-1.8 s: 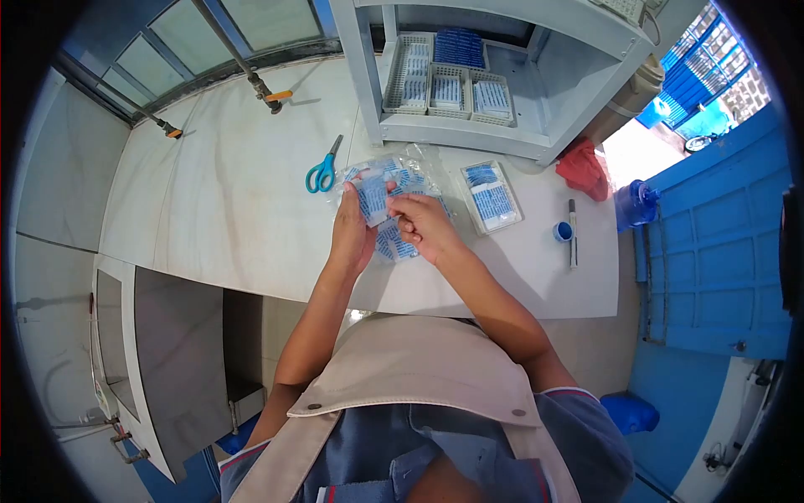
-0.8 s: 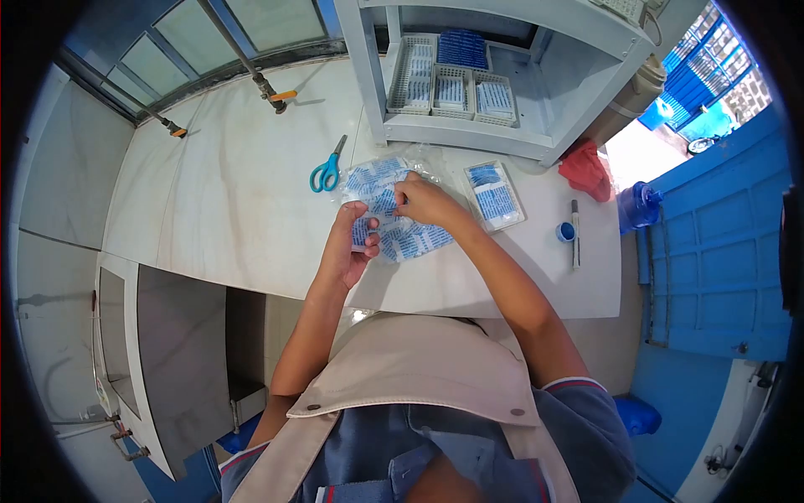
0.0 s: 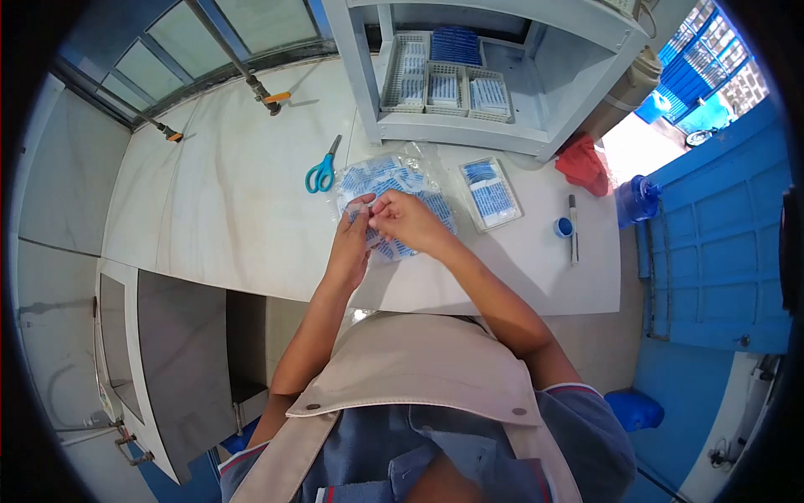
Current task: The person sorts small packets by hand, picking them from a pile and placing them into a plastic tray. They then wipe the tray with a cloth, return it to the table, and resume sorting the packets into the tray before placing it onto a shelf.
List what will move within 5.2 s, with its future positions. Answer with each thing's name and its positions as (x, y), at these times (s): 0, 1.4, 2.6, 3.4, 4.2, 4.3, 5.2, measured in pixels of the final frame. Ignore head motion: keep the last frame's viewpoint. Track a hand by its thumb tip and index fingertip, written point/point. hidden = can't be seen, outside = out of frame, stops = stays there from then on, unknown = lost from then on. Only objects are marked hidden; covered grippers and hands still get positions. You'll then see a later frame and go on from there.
stack of blue-and-white packets: (366, 220) (354, 212) (363, 225) (382, 217) (382, 222) (384, 221) (457, 192)
blue-and-white packet: hidden (420, 164) (390, 198) hidden hidden hidden hidden
left hand: (362, 206)/(371, 197) (370, 197)/(367, 201) (374, 199)/(377, 201) (362, 182)/(389, 188) (361, 185)/(396, 200) (367, 183)/(403, 200) (430, 150)/(443, 160)
right hand: (375, 217)/(378, 212) (431, 167)/(425, 162) (413, 215)/(391, 197) (393, 229)/(383, 218) (385, 206)/(390, 204) (383, 202)/(388, 201) (463, 212)/(467, 187)

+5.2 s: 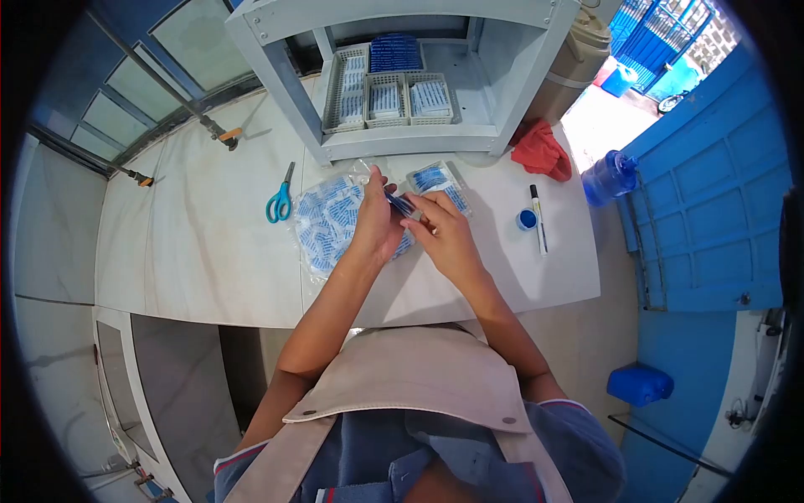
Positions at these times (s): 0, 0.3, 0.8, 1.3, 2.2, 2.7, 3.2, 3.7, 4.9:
stack of blue-and-white packets: (401, 205) (418, 197) (425, 190) (427, 175) stops
left hand: (369, 168)/(387, 174) (397, 159)/(406, 173) (409, 166)/(412, 173) (411, 181)/(412, 165) (416, 179)/(419, 173) (420, 183)/(426, 174) (415, 180)/(419, 175) (420, 175)/(418, 175) (428, 192)/(422, 168)
right hand: (407, 225)/(408, 199) (422, 216)/(422, 187) (450, 198)/(446, 186) (438, 167)/(431, 158) (447, 189)/(438, 180) (449, 175)/(442, 167) (450, 171)/(444, 170) (448, 171)/(443, 169) (451, 177)/(437, 154)

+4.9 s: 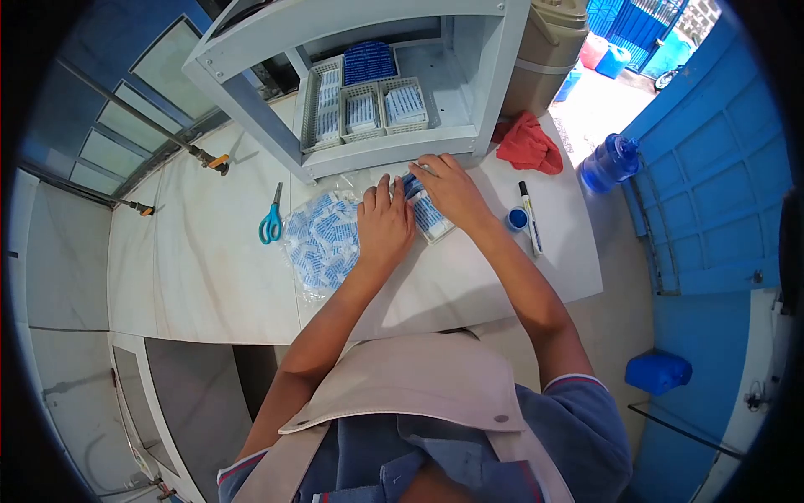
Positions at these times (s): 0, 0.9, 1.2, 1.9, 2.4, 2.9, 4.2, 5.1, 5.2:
small bunch of blue-and-white packets: hidden hidden hidden hidden hidden hidden (317, 238) (294, 270) (292, 272)
left hand: (406, 202)/(399, 179) (401, 190)/(402, 182) (405, 199)/(395, 179) (400, 217)/(394, 190) (391, 219)/(388, 198) (390, 221)/(385, 196) (305, 240)/(311, 243) (288, 265)/(293, 259) (284, 265)/(288, 260)
right hand: (430, 185)/(412, 163) (430, 187)/(418, 163) (428, 193)/(416, 165) (423, 194)/(417, 177) (423, 190)/(416, 184) (419, 193)/(405, 176) (320, 226)/(323, 226) (324, 244)/(325, 229) (326, 245)/(327, 232)

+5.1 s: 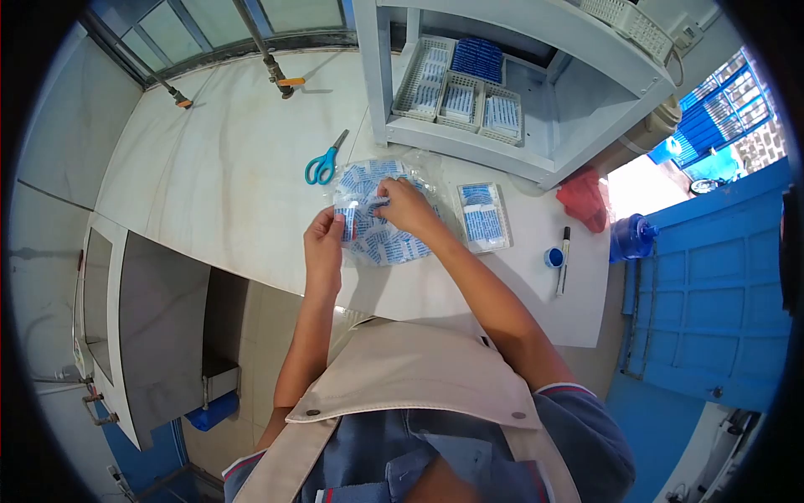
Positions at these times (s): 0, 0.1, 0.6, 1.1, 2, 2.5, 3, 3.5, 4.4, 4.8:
small bunch of blue-and-white packets: (344, 223) (341, 223) (359, 206) (372, 201) (367, 216) (384, 217) (360, 235) (349, 222) (349, 229) (364, 226)
blue-and-white packet: hidden hidden (390, 193) (410, 185) (403, 220) (385, 216) hidden hidden hidden hidden
left hand: (340, 215)/(347, 211) (336, 213)/(343, 210) (345, 196)/(350, 194) (362, 196)/(366, 194) (359, 200)/(378, 193) (372, 198)/(391, 192) (353, 226)/(367, 217) (338, 209)/(352, 205) (335, 218)/(346, 216) (349, 212)/(363, 209)
right hand: (377, 208)/(384, 194) (379, 211)/(385, 197) (393, 184)/(397, 174) (410, 169)/(412, 168) (406, 209)/(406, 205) (392, 203)/(394, 197) (370, 228)/(362, 220) (387, 183)/(388, 178) (393, 208)/(393, 195) (398, 181)/(398, 184)

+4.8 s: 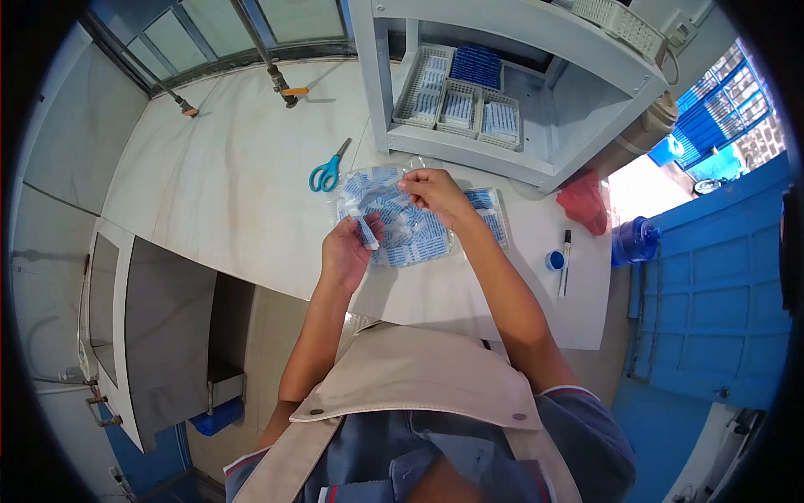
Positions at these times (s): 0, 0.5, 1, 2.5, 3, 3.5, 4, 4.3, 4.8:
small bunch of blue-and-white packets: (367, 231) (360, 221) (371, 218) (315, 224) (330, 198) (373, 198) (387, 214) (375, 249) (358, 234)
blue-and-white packet: hidden hidden hidden (346, 191) (351, 172) (393, 184) (391, 210) hidden hidden
left hand: (352, 217)/(365, 214) (346, 207)/(359, 205) (362, 203)/(376, 202) (307, 214)/(315, 214) (314, 188)/(324, 183) (366, 185)/(376, 179) (377, 207)/(386, 199) (368, 239)/(371, 226) (349, 225)/(351, 205)
right hand: (399, 187)/(400, 189) (418, 186)/(420, 186) (406, 184)/(400, 195) (355, 183)/(350, 175) (356, 169)/(357, 171) (390, 182)/(387, 187) (398, 221)/(396, 198) (386, 255)/(375, 233) (392, 202)/(399, 195)

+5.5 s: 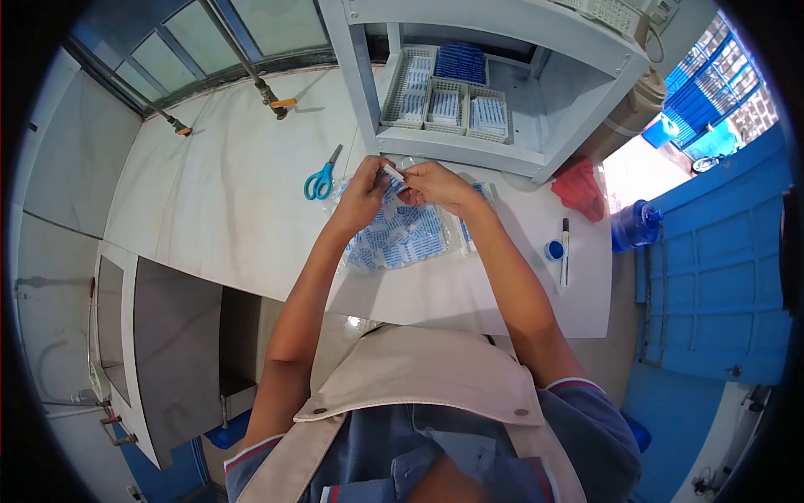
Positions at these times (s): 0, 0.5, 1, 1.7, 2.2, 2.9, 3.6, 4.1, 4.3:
small bunch of blue-and-white packets: (391, 175) (377, 174) (373, 215) (383, 207) (384, 205) (409, 204) (468, 211) (477, 202) (480, 195)
blue-and-white packet: (397, 189) (385, 202) (391, 205) (411, 184) (421, 193) (412, 205) hidden hidden hidden
left hand: (387, 178)/(392, 168) (374, 177)/(372, 160) (358, 209)/(365, 199) (371, 199)/(382, 188) (374, 194)/(377, 187) (405, 202)/(396, 177) (458, 212)/(461, 189) (466, 211)/(472, 203) (467, 194)/(468, 189)
right hand: (396, 177)/(392, 187) (387, 181)/(381, 187) (399, 195)/(393, 203) (432, 186)/(428, 182) (433, 195)/(423, 186) (432, 219)/(427, 199) (473, 235)/(484, 203) (491, 214)/(483, 199) (490, 201)/(484, 182)

